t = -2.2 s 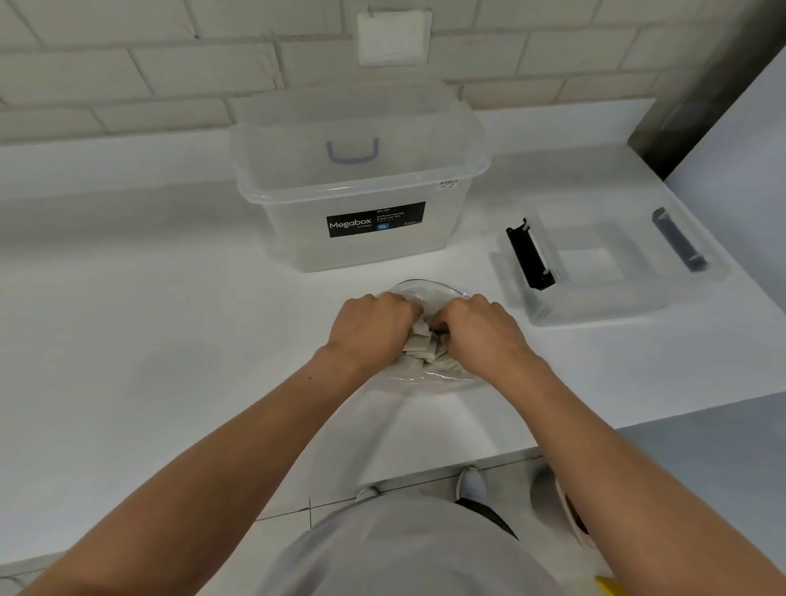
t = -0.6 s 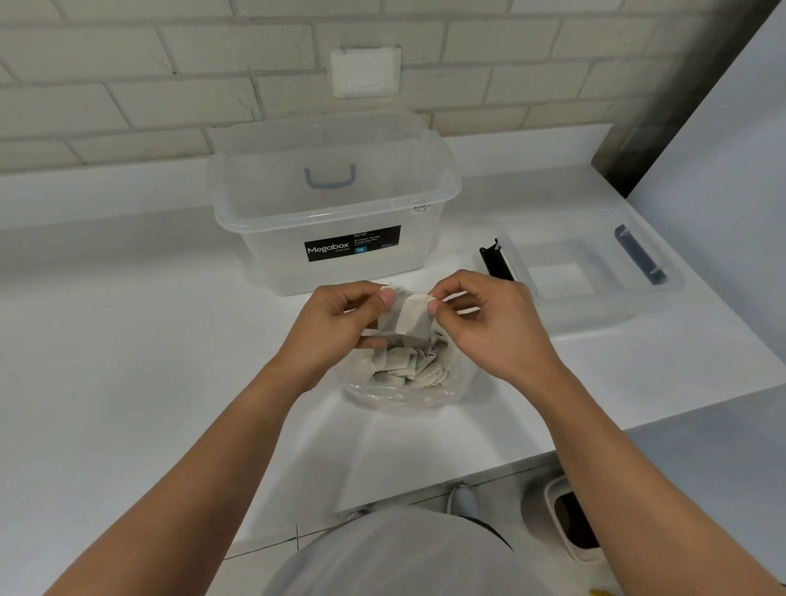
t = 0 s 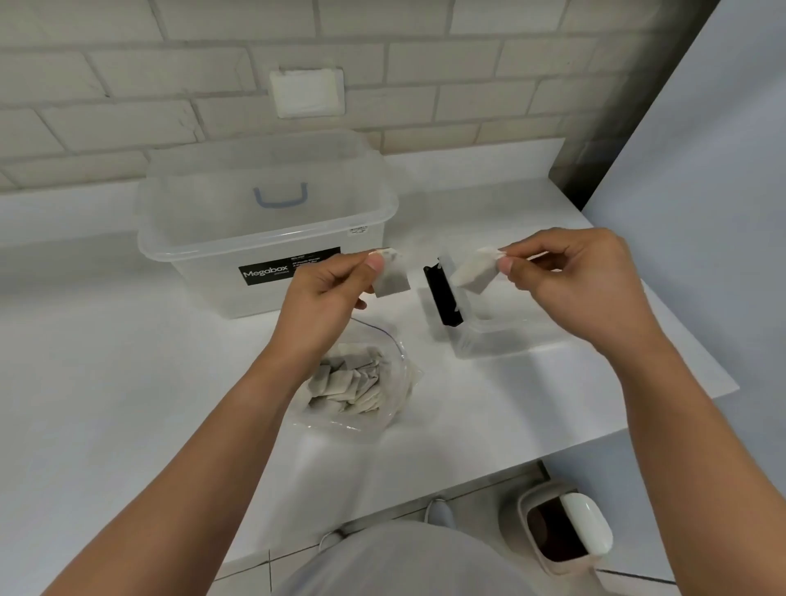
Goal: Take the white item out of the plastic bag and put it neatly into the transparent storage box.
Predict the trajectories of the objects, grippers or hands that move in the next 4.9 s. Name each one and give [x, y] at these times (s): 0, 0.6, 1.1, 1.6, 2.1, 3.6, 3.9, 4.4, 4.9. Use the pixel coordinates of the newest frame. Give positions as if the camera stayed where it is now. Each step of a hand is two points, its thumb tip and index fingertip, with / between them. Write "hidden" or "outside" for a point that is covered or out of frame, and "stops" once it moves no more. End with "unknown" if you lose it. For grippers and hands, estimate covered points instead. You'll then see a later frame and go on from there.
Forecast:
small white sachet: [478, 269] [477, 311] [476, 312] [476, 312] [476, 312] hidden hidden hidden hidden
small white sachet: [391, 273] [484, 252] [479, 249] [497, 254] [483, 267] hidden [474, 275] stops
left hand: [371, 256]/[387, 256] [475, 239]/[476, 244] [469, 240]/[472, 243] [493, 238]/[496, 240] [465, 271]/[451, 248] [340, 301]/[339, 287] [324, 381]/[326, 377] [298, 370]/[303, 373] [277, 332]/[288, 334]
right hand: [504, 260]/[498, 259] [494, 307]/[488, 306] [493, 309]/[480, 297] [516, 248]/[513, 242] [494, 273]/[494, 269] [458, 271]/[458, 258] [345, 362]/[337, 372] [348, 379]/[340, 387] [339, 338]/[325, 337]

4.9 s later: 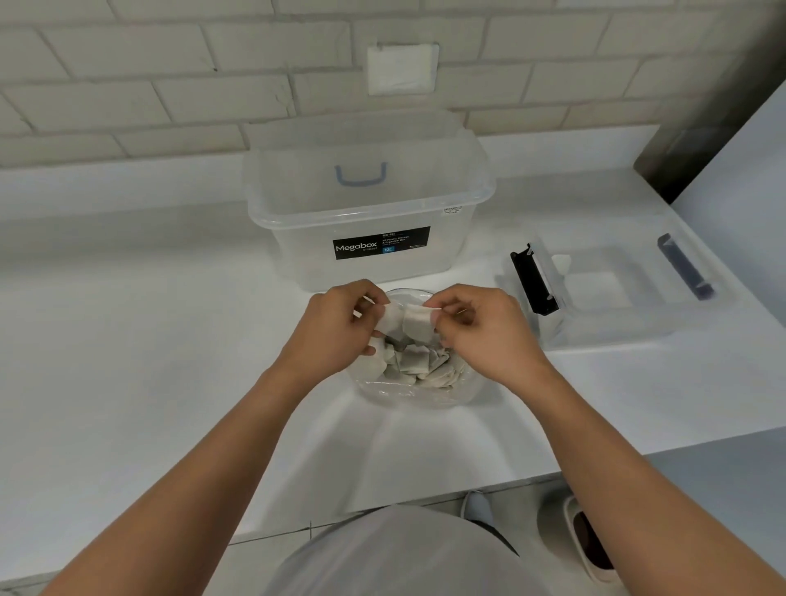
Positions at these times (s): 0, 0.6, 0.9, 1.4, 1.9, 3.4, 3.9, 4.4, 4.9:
small white sachet: [419, 323] [446, 321] [501, 280] [604, 246] [559, 278] hidden hidden hidden hidden
small white sachet: [388, 320] [407, 323] [441, 275] [560, 228] [559, 238] [550, 276] [559, 274] [574, 270] hidden
left hand: [374, 306]/[385, 308] [395, 307]/[406, 297] [441, 259]/[442, 248] [581, 204]/[588, 200] [583, 234]/[592, 229] [552, 248]/[539, 230] [513, 256]/[512, 231] [397, 385]/[401, 383] [392, 380]/[382, 380]
right hand: [437, 316]/[425, 314] [466, 314]/[458, 312] [520, 278]/[521, 249] [621, 249]/[619, 240] [575, 278]/[573, 275] [575, 283]/[581, 284] [604, 251]/[601, 243] [435, 351]/[427, 355] [425, 371]/[413, 379]

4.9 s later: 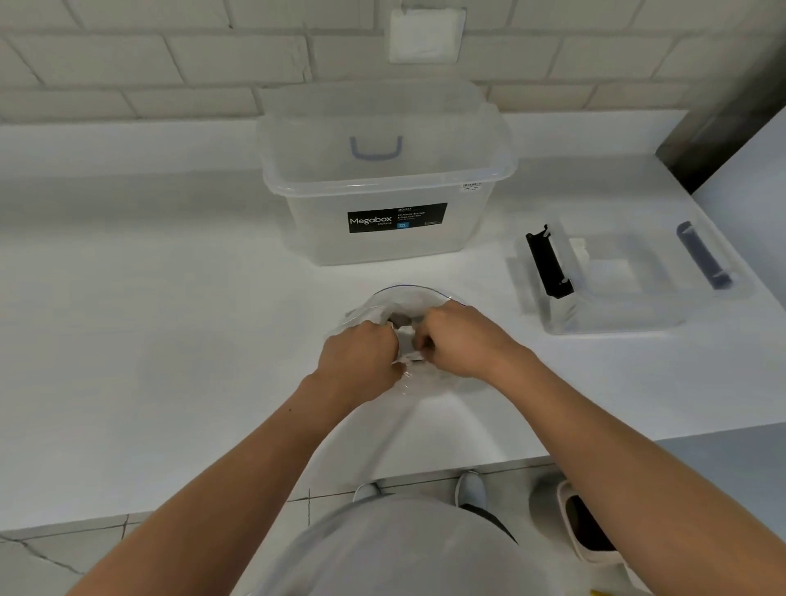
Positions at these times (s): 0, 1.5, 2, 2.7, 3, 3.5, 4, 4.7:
small white sachet: hidden [477, 263] [718, 188] [589, 273] [589, 281] hidden hidden hidden
small white sachet: hidden [432, 239] [632, 178] [614, 223] [600, 251] [595, 279] [590, 283] hidden
left hand: [402, 356]/[391, 356] [411, 224]/[425, 221] [630, 161]/[630, 163] [609, 209]/[612, 209] [610, 232]/[615, 234] [583, 252]/[585, 251] [580, 249]/[579, 246] [408, 289]/[413, 284]
right hand: [435, 349]/[422, 356] [505, 254]/[488, 242] [751, 171]/[735, 169] [607, 258]/[593, 266] [606, 256]/[601, 262] [626, 263]/[607, 255] [621, 258]/[607, 251] [546, 266]/[541, 249]

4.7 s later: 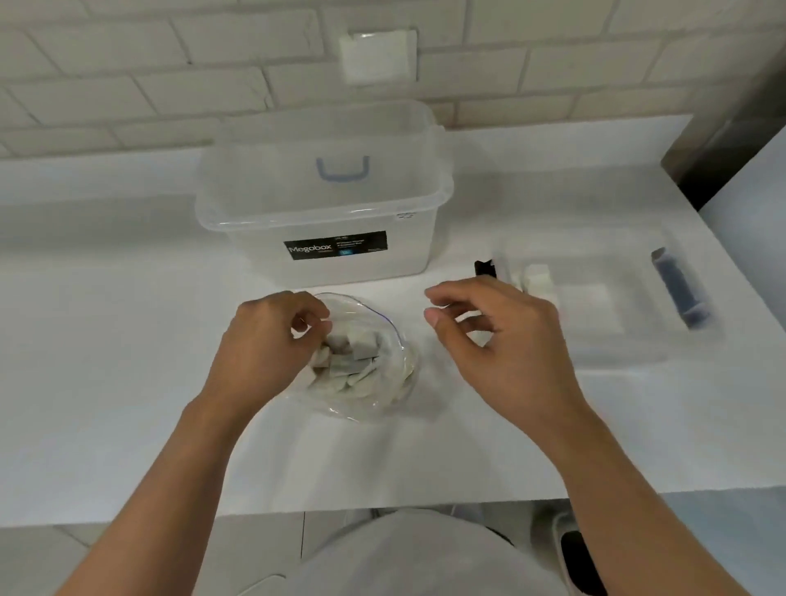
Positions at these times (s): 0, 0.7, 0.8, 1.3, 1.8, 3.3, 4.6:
small white sachet: hidden hidden hidden [316, 349] [305, 350] [291, 332] [282, 328]
left hand: [323, 324]/[327, 320] [324, 364]/[323, 370] [319, 359]/[325, 366] [299, 359]/[312, 355] [292, 357]/[305, 347] [287, 343]/[306, 313] [288, 317]/[290, 306]
right hand: [437, 311]/[432, 293] [389, 347]/[368, 321] [386, 342]/[364, 315] [363, 337]/[354, 321] [366, 341]/[358, 322] [356, 340]/[351, 335] [361, 312]/[345, 303]

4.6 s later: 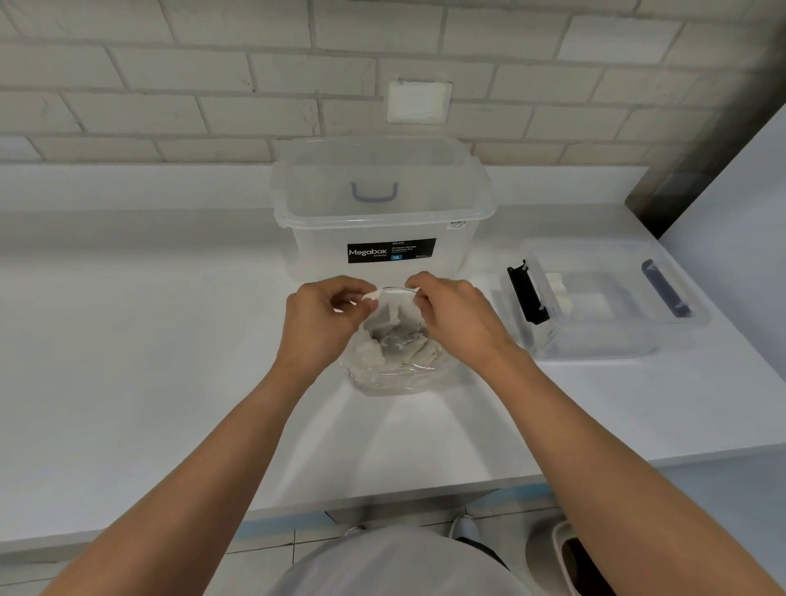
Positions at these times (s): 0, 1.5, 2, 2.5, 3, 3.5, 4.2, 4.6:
small white sachet: [376, 308] [603, 277] [584, 312] [574, 316] [599, 308] hidden hidden hidden
small white sachet: [409, 308] [571, 313] hidden hidden hidden hidden hidden hidden
left hand: [373, 303]/[375, 293] [591, 268]/[594, 268] [566, 306]/[569, 308] [554, 297]/[557, 297] [577, 260]/[574, 264] [398, 328]/[407, 326] [399, 327]/[399, 343] [395, 322]/[402, 323]
right hand: [430, 302]/[414, 295] [578, 300]/[585, 303] [646, 267]/[632, 264] [657, 268]/[653, 248] [653, 272]/[658, 245] [467, 312]/[455, 297] [433, 328]/[424, 310] [415, 309]/[418, 306]

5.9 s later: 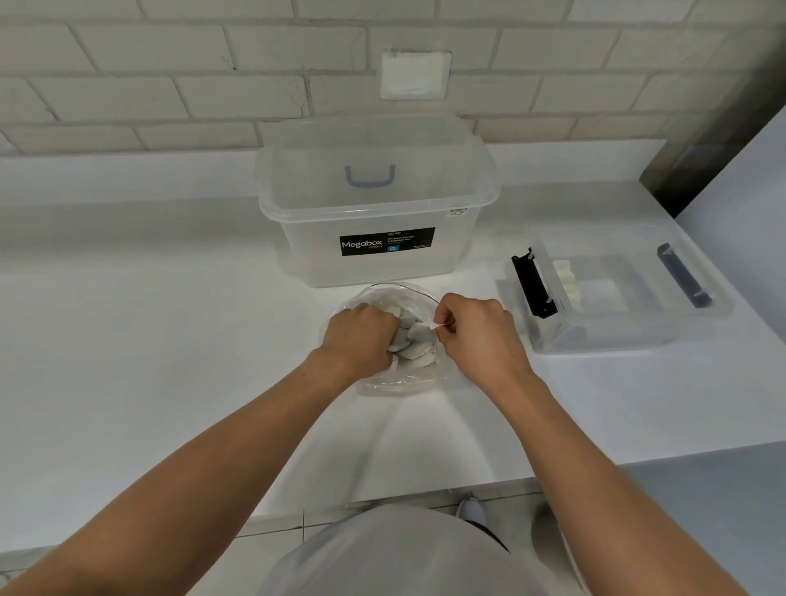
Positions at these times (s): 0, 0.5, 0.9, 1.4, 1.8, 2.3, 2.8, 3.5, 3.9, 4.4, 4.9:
small white sachet: [424, 329] [431, 321] [499, 281] [657, 243] [583, 305] [575, 311] [575, 311] [575, 311] [575, 311] hidden hidden
small white sachet: hidden [399, 321] [424, 266] [614, 214] [616, 244] [610, 256] [612, 257] [586, 277] [584, 273] stops
left hand: [389, 348]/[385, 345] [375, 312]/[392, 311] [421, 246]/[428, 241] [606, 198]/[612, 196] [614, 227]/[618, 225] [609, 248]/[606, 242] [606, 227]/[599, 217] [558, 247]/[546, 237] [558, 246]/[546, 236] [464, 278]/[465, 262] [379, 356]/[385, 356]
right hand: [444, 326]/[439, 321] [444, 320]/[443, 313] [521, 284]/[528, 274] [677, 239]/[679, 229] [606, 306]/[600, 298] [614, 292]/[610, 272] [627, 253]/[620, 252] [594, 273]/[598, 279] [585, 265]/[603, 272] [584, 285]/[582, 270] [429, 345]/[416, 343]

